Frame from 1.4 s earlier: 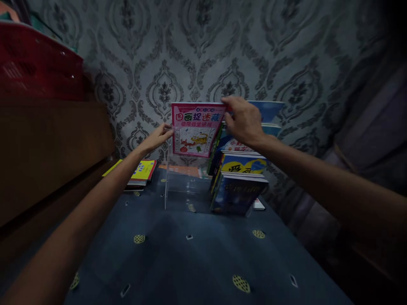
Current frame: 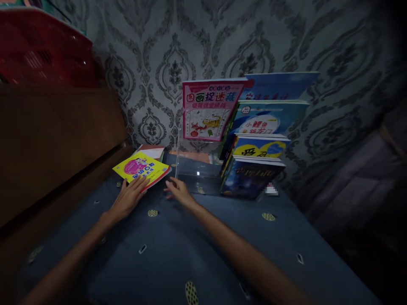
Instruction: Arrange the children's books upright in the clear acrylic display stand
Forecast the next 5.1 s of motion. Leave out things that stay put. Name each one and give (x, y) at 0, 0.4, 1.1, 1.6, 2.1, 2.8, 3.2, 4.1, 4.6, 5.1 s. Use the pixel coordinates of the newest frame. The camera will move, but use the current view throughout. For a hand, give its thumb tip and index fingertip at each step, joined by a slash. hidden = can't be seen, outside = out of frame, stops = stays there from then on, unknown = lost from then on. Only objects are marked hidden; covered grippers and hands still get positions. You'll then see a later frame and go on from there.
yellow workbook with red edge: (141, 170) (149, 215) (161, 227) (161, 234) (159, 233) (158, 233) (157, 233) (160, 236) (168, 232) (168, 233)
left hand: (144, 191)/(150, 181) (132, 258)/(149, 244) (187, 265)/(186, 245) (185, 279)/(190, 265) (182, 276)/(196, 261) (181, 276)/(194, 261) (182, 281)/(193, 272) (175, 290)/(196, 282) (190, 234)/(197, 221) (194, 212)/(196, 203)
right hand: (166, 181)/(165, 178) (170, 224)/(175, 220) (202, 237)/(199, 236) (205, 259)/(197, 259) (210, 271)/(195, 267) (208, 273)/(197, 276) (209, 272)/(197, 273) (208, 292)/(190, 283) (209, 294)/(194, 284) (208, 288)/(194, 282)

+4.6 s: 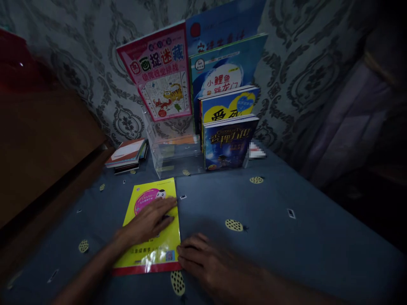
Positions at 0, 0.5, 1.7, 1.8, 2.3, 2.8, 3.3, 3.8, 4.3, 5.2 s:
yellow workbook with red edge: (151, 222) (152, 222) (152, 223) (152, 224) (153, 224) (150, 222) (149, 224) (147, 226) (145, 247) (150, 190)
left hand: (172, 218)/(179, 203) (176, 195)/(180, 186) (182, 228)/(178, 200) (182, 228)/(177, 200) (145, 197)/(141, 186) (145, 198)/(141, 187) (145, 198)/(141, 187) (140, 199)/(141, 193) (138, 215)/(142, 202) (136, 209)/(146, 199)
right hand: (191, 274)/(174, 268) (188, 269)/(174, 266) (170, 191)/(164, 187) (170, 191)/(164, 186) (167, 196)/(165, 186) (162, 221)/(164, 190) (169, 282)/(161, 221) (167, 285)/(157, 245) outside/(157, 288) (167, 172)/(174, 183)

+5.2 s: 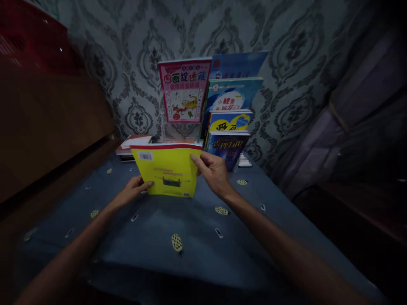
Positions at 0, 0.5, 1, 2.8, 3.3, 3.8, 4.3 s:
yellow workbook with red edge: (169, 170) (174, 167) (175, 167) (172, 61) (180, 67) (184, 77) (183, 89)
left hand: (155, 184)/(158, 181) (162, 177)/(165, 173) (166, 181)/(168, 179) (168, 85)/(166, 88) (170, 91)/(169, 94) (170, 96)/(171, 95) (174, 89)/(173, 87)
right hand: (190, 156)/(190, 166) (185, 182)/(182, 176) (189, 181)/(183, 174) (197, 91)/(193, 81) (209, 59)/(204, 38) (214, 42)/(206, 33) (204, 57)/(202, 51)

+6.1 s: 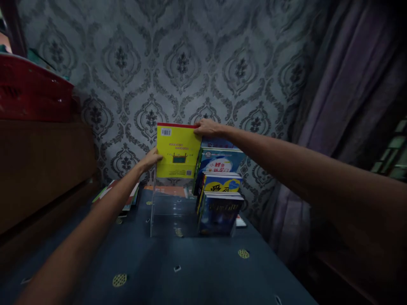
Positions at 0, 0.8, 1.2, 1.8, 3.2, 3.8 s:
orange-brown and white book: (129, 196) (129, 196) (129, 196) (129, 196) (108, 220) (110, 297)
left hand: (162, 160)/(169, 148) (161, 159)/(168, 149) (162, 156)/(165, 148) (134, 162)/(135, 166) (109, 245)/(119, 228) outside

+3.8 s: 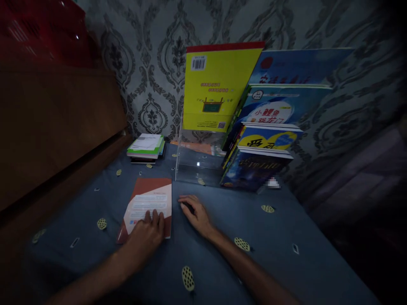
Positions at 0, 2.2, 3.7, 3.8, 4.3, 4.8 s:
orange-brown and white book: (149, 208) (234, 212) (247, 244) (247, 243) (245, 241) (246, 237)
right hand: (182, 204)/(176, 202) (242, 216)/(234, 204) (225, 209)/(216, 194) (226, 209)/(219, 195) (250, 210)/(242, 196) (249, 210)/(242, 196)

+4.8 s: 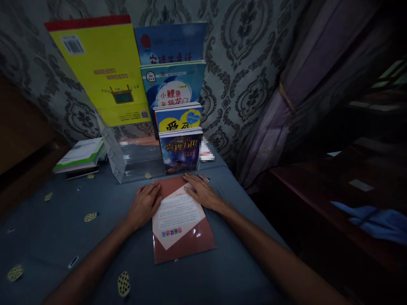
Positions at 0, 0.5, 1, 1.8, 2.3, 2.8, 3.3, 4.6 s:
left hand: (159, 195)/(162, 185) (159, 196)/(163, 185) (153, 215)/(161, 203) (182, 186)/(188, 180) (182, 186)/(187, 181) (181, 186)/(187, 181) (181, 187)/(190, 179) (209, 270)/(211, 229)
right hand: (186, 188)/(181, 177) (186, 187)/(182, 177) (185, 187)/(181, 177) (186, 187)/(183, 177) (190, 196)/(184, 183) (196, 219)/(189, 199) (200, 240)/(194, 212) (212, 224)/(204, 201)

